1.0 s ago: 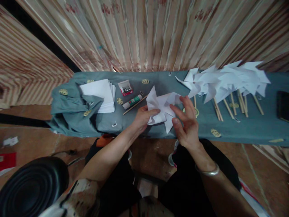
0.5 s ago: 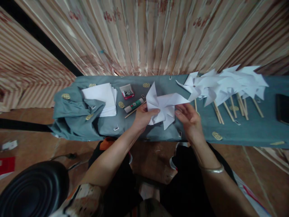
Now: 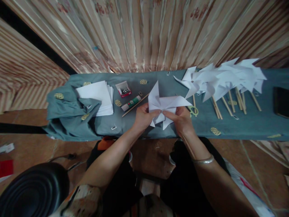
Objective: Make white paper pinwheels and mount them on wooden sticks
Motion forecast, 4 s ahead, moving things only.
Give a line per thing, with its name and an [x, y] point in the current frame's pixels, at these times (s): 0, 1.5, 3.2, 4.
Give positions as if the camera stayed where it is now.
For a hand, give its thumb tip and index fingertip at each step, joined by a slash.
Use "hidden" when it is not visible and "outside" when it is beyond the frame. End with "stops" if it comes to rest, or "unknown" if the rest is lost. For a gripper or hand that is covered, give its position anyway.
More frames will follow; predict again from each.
white paper pinwheel: [162, 109] [147, 97] [84, 82] [88, 82]
left hand: [162, 112]/[158, 108] [146, 100]/[142, 97] [87, 85]/[83, 84] [90, 85]/[87, 84]
right hand: [162, 112]/[164, 104] [165, 103]/[168, 98] [122, 92]/[124, 90] [121, 91]/[124, 90]

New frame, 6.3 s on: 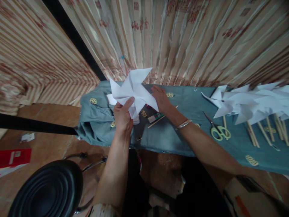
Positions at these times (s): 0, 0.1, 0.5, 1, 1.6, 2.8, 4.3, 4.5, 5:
white paper pinwheel: [133, 95] [133, 95] [135, 95] [171, 108] [185, 108] [187, 108] [188, 110] [195, 114] [206, 122]
small metal thumbtack: hidden hidden hidden hidden hidden hidden hidden [213, 129] [206, 125]
left hand: [136, 96]/[131, 96] [136, 97]/[131, 95] [138, 97]/[133, 96] [173, 110]/[166, 107] [186, 111]/[180, 107] [188, 111]/[182, 107] [189, 113]/[183, 110] [195, 117]/[190, 113] [210, 127]/[202, 122]
right hand: [148, 99]/[148, 100] [149, 99]/[148, 99] [158, 97]/[157, 99] [189, 131]/[188, 131] [201, 132]/[196, 129] [194, 132]/[189, 131] [202, 136]/[200, 137] [216, 130]/[214, 131] [209, 128]/[208, 128]

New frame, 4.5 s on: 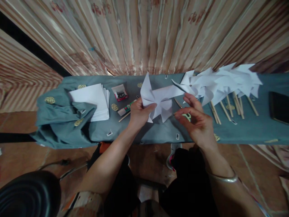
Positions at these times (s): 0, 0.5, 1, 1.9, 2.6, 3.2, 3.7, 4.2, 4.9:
white paper pinwheel: [158, 102] [165, 108] [164, 109] stops
small metal thumbtack: [174, 115] [166, 111] [166, 112] [165, 113] [164, 112] [163, 112] [163, 113] [164, 113] hidden
left hand: [158, 105]/[154, 102] [168, 112]/[163, 108] [167, 112]/[163, 109] [167, 113]/[164, 110] [165, 113]/[161, 111] [164, 114]/[161, 110] [164, 113]/[162, 111] [164, 115]/[162, 113] [165, 113]/[161, 112]
right hand: [176, 115]/[175, 116] [170, 114]/[169, 114] [168, 114]/[168, 114] [166, 114]/[167, 115] [164, 112]/[165, 113] [164, 113]/[165, 114] stops

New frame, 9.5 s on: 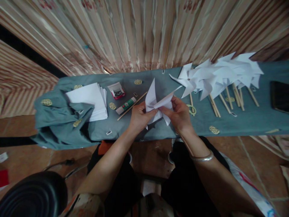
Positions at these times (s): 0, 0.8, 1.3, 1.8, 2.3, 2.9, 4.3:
white paper pinwheel: [157, 107] [155, 107] [156, 107] [158, 109] [158, 121] [179, 118] [195, 120]
wooden stick: [132, 106] [132, 106] [132, 106] [132, 106] [132, 106] [162, 100] [199, 108]
left hand: [158, 110]/[156, 108] [157, 110]/[154, 107] [157, 110]/[154, 108] [160, 111]/[157, 108] [140, 101]/[144, 97] [169, 96]/[169, 94] [193, 114]/[197, 112]
right hand: [157, 107]/[164, 100] [157, 108]/[163, 102] [158, 108]/[163, 102] [159, 109]/[164, 103] [165, 122]/[167, 116] [187, 119]/[190, 107] [203, 123]/[212, 105]

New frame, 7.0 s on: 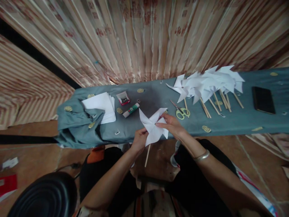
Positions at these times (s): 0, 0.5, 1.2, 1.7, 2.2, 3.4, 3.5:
white paper pinwheel: [154, 125] [148, 133] stops
wooden stick: [149, 146] [149, 159] [154, 156] stops
left hand: [158, 132]/[156, 129] [154, 141]/[150, 139] [153, 140]/[150, 144] [152, 141]/[153, 148] [152, 141]/[152, 145] [153, 140]/[153, 143] [154, 139]/[153, 142]
right hand: [155, 125]/[157, 120] [149, 133]/[148, 128] [151, 131]/[147, 129] [152, 131]/[148, 129] stops

